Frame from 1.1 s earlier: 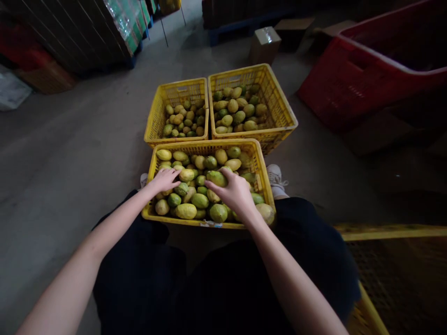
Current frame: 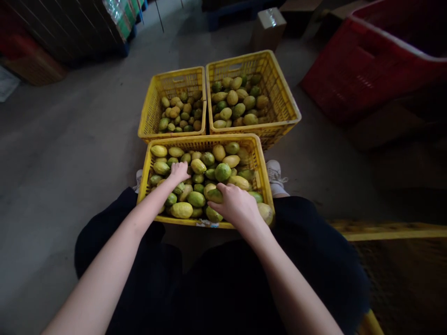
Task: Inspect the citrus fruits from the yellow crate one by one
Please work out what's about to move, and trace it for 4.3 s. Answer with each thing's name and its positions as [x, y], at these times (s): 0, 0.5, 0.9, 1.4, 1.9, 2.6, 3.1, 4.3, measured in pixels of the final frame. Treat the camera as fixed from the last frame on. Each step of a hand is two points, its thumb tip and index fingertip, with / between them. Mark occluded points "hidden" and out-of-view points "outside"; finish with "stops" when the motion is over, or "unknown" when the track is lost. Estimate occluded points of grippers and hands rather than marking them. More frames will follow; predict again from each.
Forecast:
large yellow-green oval citrus: [214, 195] [212, 196] [213, 194] [216, 172] [204, 163] [203, 164] [203, 164] [206, 162]
small green citrus: hidden hidden hidden [155, 157] [173, 158] [181, 164] [181, 162] [186, 168]
left hand: [189, 177]/[186, 167] [189, 178]/[188, 170] [188, 178]/[188, 168] [148, 152]/[166, 156] [174, 172]/[170, 149] [171, 172]/[174, 161] [173, 170]/[178, 162] [191, 180]/[184, 159]
right hand: [211, 201]/[216, 195] [208, 201]/[212, 195] [210, 199]/[216, 191] [203, 173]/[212, 165] [196, 170]/[207, 150] [207, 166]/[206, 157] [211, 163]/[206, 160] [199, 173]/[215, 157]

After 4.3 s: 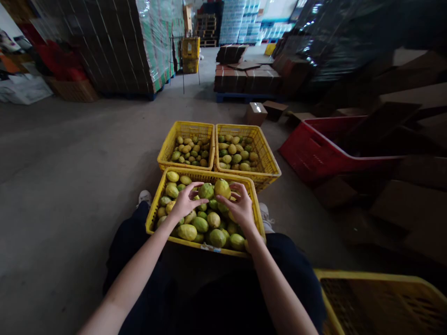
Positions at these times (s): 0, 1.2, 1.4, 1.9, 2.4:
large yellow-green oval citrus: [223, 190] [223, 199] [224, 200] [219, 201] [218, 209]
small green citrus: [206, 192] [196, 199] [195, 199] [191, 197] [192, 203]
left hand: [209, 201]/[205, 185] [196, 184]/[202, 193] [196, 188]/[199, 189] [190, 189]/[195, 180] [191, 186]/[193, 193]
right hand: [217, 197]/[229, 188] [227, 186]/[215, 191] [229, 187]/[214, 186] [223, 189]/[218, 187] [220, 196]/[211, 196]

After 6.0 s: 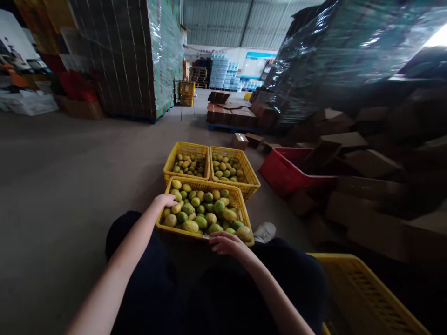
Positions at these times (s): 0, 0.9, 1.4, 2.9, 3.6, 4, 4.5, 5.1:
bumpy round green citrus: hidden hidden hidden [165, 173] [170, 174] [171, 175] stops
left hand: [180, 205]/[177, 204] [188, 212]/[182, 210] [195, 213]/[195, 207] [157, 170]/[163, 163] [163, 170]/[168, 164] [165, 171]/[169, 165] [166, 172]/[170, 166] [166, 172]/[169, 169]
right hand: [215, 236]/[210, 237] [212, 196]/[210, 197] [233, 201]/[232, 201] [206, 224]/[205, 220] [189, 229]/[188, 223] [189, 232]/[188, 224] [187, 230]/[188, 221] [198, 201]/[197, 197]

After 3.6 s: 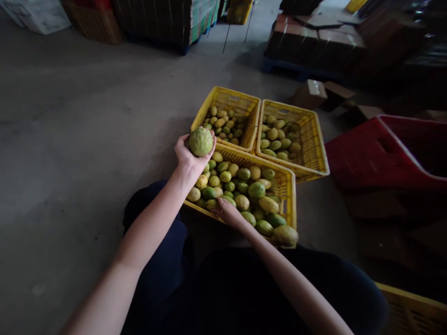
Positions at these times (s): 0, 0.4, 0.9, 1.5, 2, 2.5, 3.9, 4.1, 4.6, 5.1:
bumpy round green citrus: [200, 141] [202, 143] [204, 146] [203, 146] [201, 143] [199, 144] [262, 160] [253, 157] [243, 163] [246, 163]
large pale yellow-green citrus: hidden hidden hidden hidden hidden hidden [288, 170] [280, 165] [257, 173] [269, 171]
left hand: [190, 134]/[199, 123] [193, 135]/[201, 126] [194, 136]/[202, 128] [194, 137]/[200, 132] [191, 134]/[197, 127] [190, 135]/[196, 126] [259, 143]/[273, 134] [245, 146]/[258, 138] [231, 154]/[242, 154] [238, 150]/[248, 143]
right hand: [213, 208]/[212, 200] [211, 210]/[212, 201] [210, 208]/[211, 198] [230, 178]/[229, 172] [214, 202]/[215, 191] [216, 205]/[217, 192] [314, 164]/[283, 154] [295, 162]/[282, 151] [265, 167]/[258, 163] [282, 163]/[274, 158]

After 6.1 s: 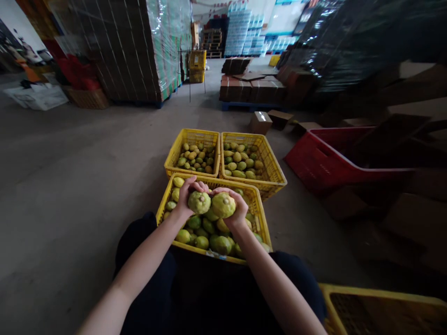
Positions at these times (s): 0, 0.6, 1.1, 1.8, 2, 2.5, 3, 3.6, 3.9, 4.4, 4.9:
bumpy round green citrus: [199, 202] [198, 191] [191, 182] [185, 182] [188, 184] [181, 178] [189, 175] [199, 179] [208, 174] [205, 177] [202, 179]
large pale yellow-green citrus: [223, 205] [215, 197] [227, 189] [224, 191] [217, 186] [219, 186] [213, 183] [229, 190] [236, 192] [232, 188] [234, 187]
left hand: [195, 176]/[195, 191] [190, 184]/[193, 180] [184, 171]/[191, 173] [177, 172]/[191, 171] [177, 178]/[192, 173] [170, 173]/[186, 169] [179, 172]/[190, 167] [190, 175]/[202, 169] [200, 172]/[207, 168] [201, 174]/[208, 169] [208, 192]/[197, 171]
right hand: [228, 192]/[221, 191] [220, 190]/[216, 187] [235, 181]/[227, 178] [233, 180]/[223, 179] [227, 185]/[218, 176] [227, 177]/[220, 179] [222, 184]/[215, 175] [241, 190]/[230, 176] [246, 188]/[234, 183] [241, 193]/[237, 179] [225, 195]/[242, 180]

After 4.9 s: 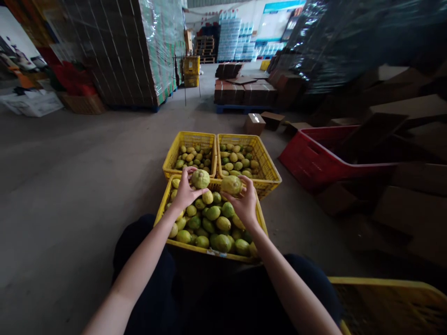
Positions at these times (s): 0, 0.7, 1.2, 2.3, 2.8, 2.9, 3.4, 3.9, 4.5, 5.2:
bumpy round green citrus: [200, 179] [195, 181] [193, 186] hidden hidden hidden hidden hidden hidden hidden
large pale yellow-green citrus: [232, 185] [223, 194] [239, 195] [242, 196] hidden hidden hidden hidden hidden hidden
left hand: [207, 191]/[195, 171] [194, 172]/[202, 180] [189, 178]/[204, 175] [193, 196]/[189, 186] [187, 212]/[187, 203] [187, 212]/[186, 202] [185, 212]/[183, 204] [193, 232]/[192, 225] [210, 224]/[212, 209] [206, 204]/[204, 204]
right hand: [223, 193]/[239, 178] [225, 183]/[217, 192] [244, 183]/[231, 178] [244, 184]/[237, 183] unknown

